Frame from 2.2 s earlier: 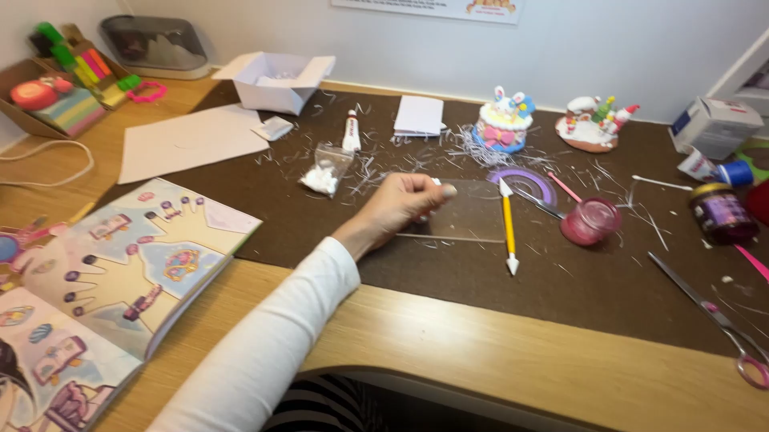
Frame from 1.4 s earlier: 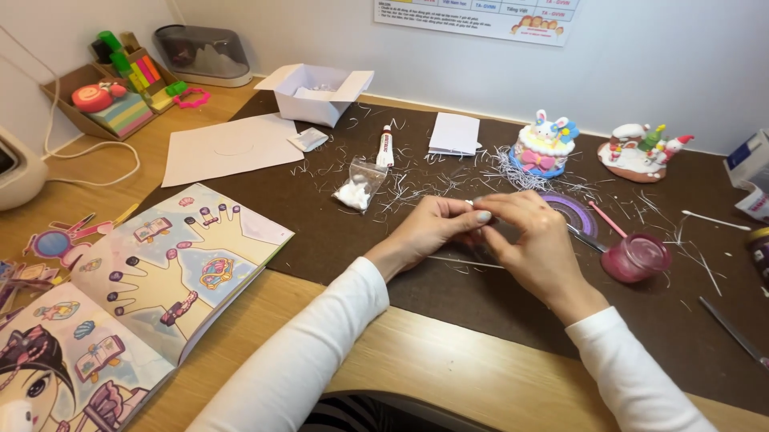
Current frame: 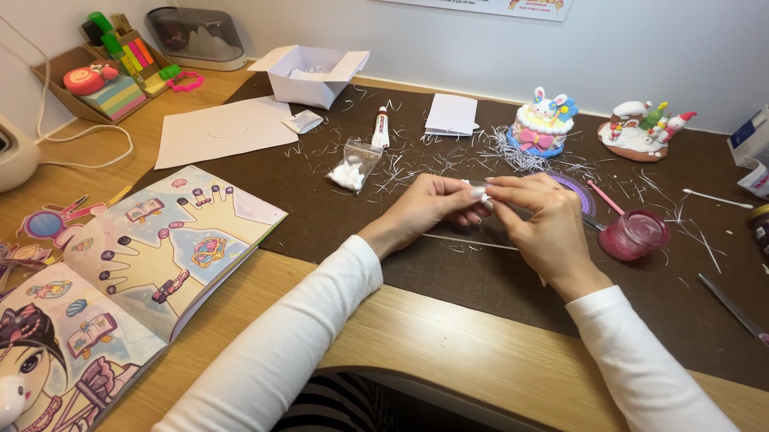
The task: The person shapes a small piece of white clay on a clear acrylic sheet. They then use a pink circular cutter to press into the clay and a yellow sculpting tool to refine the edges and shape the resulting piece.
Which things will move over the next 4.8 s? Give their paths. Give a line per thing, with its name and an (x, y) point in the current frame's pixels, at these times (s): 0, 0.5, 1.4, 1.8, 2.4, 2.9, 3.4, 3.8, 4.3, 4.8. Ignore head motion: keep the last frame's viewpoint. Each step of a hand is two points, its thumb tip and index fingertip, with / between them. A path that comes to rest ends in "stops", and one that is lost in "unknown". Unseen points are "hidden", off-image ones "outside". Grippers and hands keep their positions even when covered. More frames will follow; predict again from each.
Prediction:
left hand: (482, 192)/(489, 200) (481, 193)/(483, 198) (482, 195)/(484, 197) (476, 186)/(479, 190) (476, 190)/(480, 196) (485, 195)/(483, 198) (488, 202)/(487, 204) (476, 195)/(483, 190) (468, 172)/(466, 172) (448, 165)/(443, 167)
right hand: (493, 201)/(485, 191) (500, 203)/(490, 197) (495, 203)/(488, 200) (502, 198)/(499, 174) (506, 193)/(499, 186) (488, 206)/(486, 182) (490, 208)/(480, 193) (493, 207)/(486, 180) (519, 187)/(511, 168) (511, 195)/(502, 180)

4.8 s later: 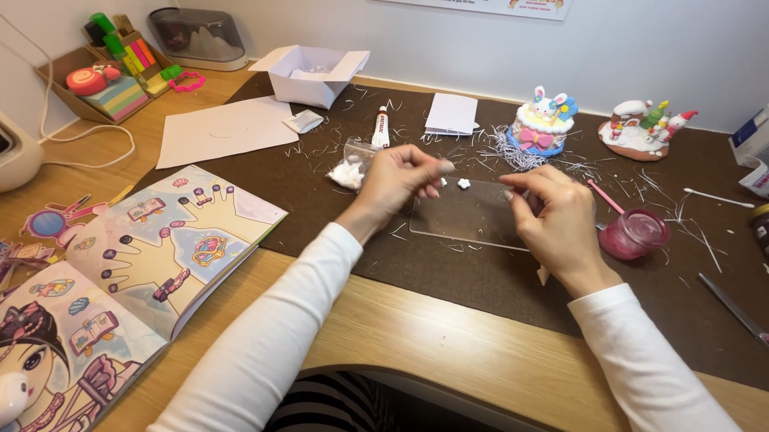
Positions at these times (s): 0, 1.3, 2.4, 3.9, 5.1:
small lump of white clay: hidden hidden (468, 189) (435, 165) (443, 171)
tiny white clay flower: (464, 184) (464, 184) (464, 184) (461, 181) (566, 113)
left hand: (448, 164)/(443, 165) (482, 195)/(478, 191) (478, 191)/(483, 203) (433, 140)/(441, 173) (446, 154)/(440, 179)
right hand: (511, 194)/(502, 179) (505, 197)/(495, 185) (503, 203)/(490, 190) (471, 188)/(465, 179) (572, 114)/(577, 113)

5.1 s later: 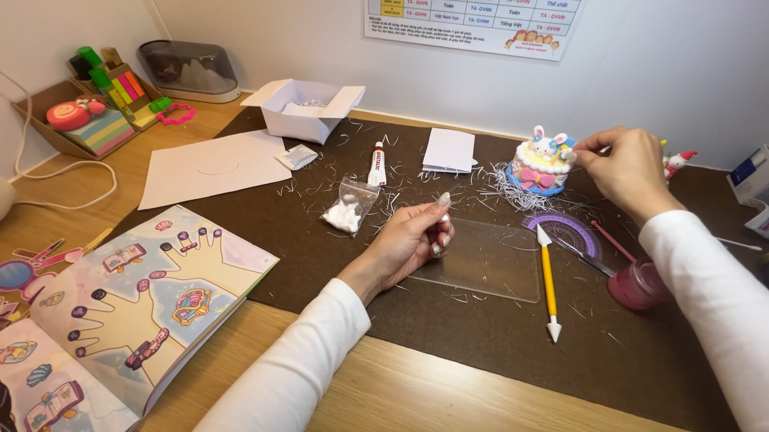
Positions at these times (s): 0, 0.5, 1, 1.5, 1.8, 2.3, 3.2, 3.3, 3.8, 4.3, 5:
tiny white clay flower: (567, 152) (568, 155) (572, 128) (547, 146) hidden hidden (571, 140) (572, 151) (558, 165) (556, 165) (550, 169)
left hand: (448, 200)/(443, 225) (449, 199)/(444, 224) (449, 200)/(443, 225) (449, 201)/(443, 225) (450, 202)/(444, 226) (450, 202)/(444, 226) (455, 206)/(449, 228) (458, 211)/(457, 229) (461, 221)/(466, 227) stops
right hand: (573, 154)/(577, 152) (572, 154)/(579, 153) (578, 128)/(585, 126) (551, 144)/(547, 141) (546, 152)/(538, 147) (566, 138)/(544, 140) (577, 141)/(577, 135) (578, 152)/(579, 146) (563, 167)/(565, 159) (560, 167)/(562, 164) (555, 173)/(556, 168)

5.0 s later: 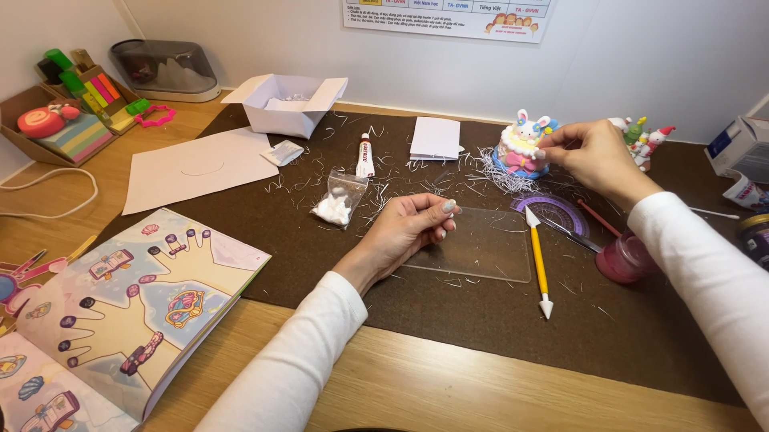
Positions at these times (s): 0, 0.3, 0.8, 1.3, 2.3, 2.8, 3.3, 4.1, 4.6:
tiny white clay flower: (533, 151) (539, 144) (547, 139) (548, 168) (519, 172) (474, 199) stops
left hand: (449, 207)/(455, 211) (450, 207)/(455, 207) (452, 205)/(458, 208) (453, 204)/(456, 208) (452, 205)/(457, 206) (450, 200)/(455, 214) (470, 215)/(469, 227) (473, 213)/(471, 226) (465, 208)/(463, 219)
right hand: (539, 155)/(540, 150) (542, 150)/(542, 142) (556, 142)/(557, 136) (556, 171)/(557, 165) (527, 174)/(530, 173) (488, 198)/(485, 190) (470, 231)/(466, 222) (471, 230)/(480, 219) (475, 226)/(475, 222)

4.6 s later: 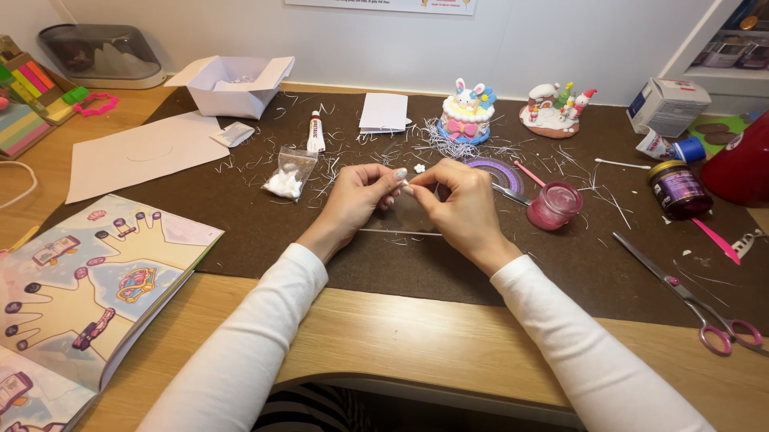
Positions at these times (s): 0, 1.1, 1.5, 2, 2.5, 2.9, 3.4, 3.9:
left hand: (403, 173)/(404, 184) (405, 176)/(408, 189) (410, 184)/(410, 193) (402, 173)/(405, 186) (412, 180)/(415, 196) (406, 177)/(409, 185) (410, 182)/(418, 193) (403, 177)/(401, 174)
right hand: (411, 187)/(409, 183) (409, 188)/(409, 184) (411, 192)/(409, 184) (407, 190)/(409, 177) (415, 188)/(412, 188) (414, 179)/(401, 172) (410, 189)/(408, 183) (415, 178)/(415, 164)

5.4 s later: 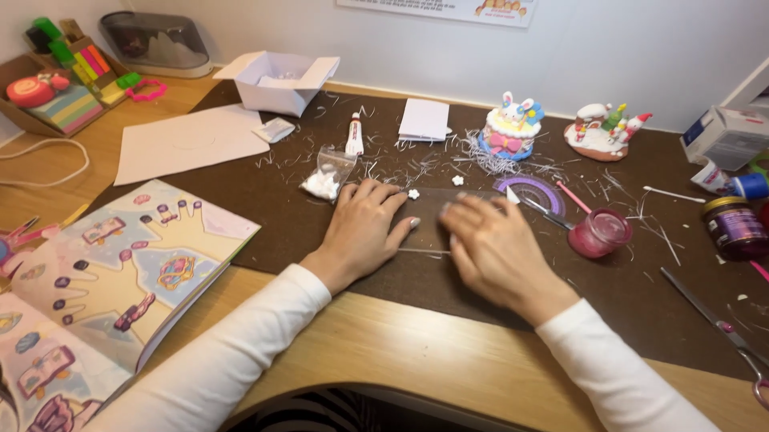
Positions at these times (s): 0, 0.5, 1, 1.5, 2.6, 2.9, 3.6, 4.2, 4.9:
tiny white clay flower: (413, 193) (422, 184) (431, 175) stops
round pink jar (circular cutter): (600, 234) (600, 234) (600, 234) (600, 234) (600, 234) (600, 234) (600, 234) (598, 224) (455, 199)
left hand: (411, 222)/(405, 198) (418, 196)/(421, 190) (419, 189)/(422, 184) (411, 214)/(416, 208) (412, 215)/(416, 211) (415, 215)/(420, 208) (415, 217)/(422, 207) (426, 220)/(434, 200) (418, 218)/(427, 198)
right hand: (448, 244)/(435, 221) (440, 237)/(439, 220) (424, 249)/(428, 219) (433, 242)/(441, 221) (441, 233)/(445, 212) (437, 238)/(444, 213) (468, 222)/(458, 196) (572, 230)/(600, 192) (446, 213)/(445, 175)

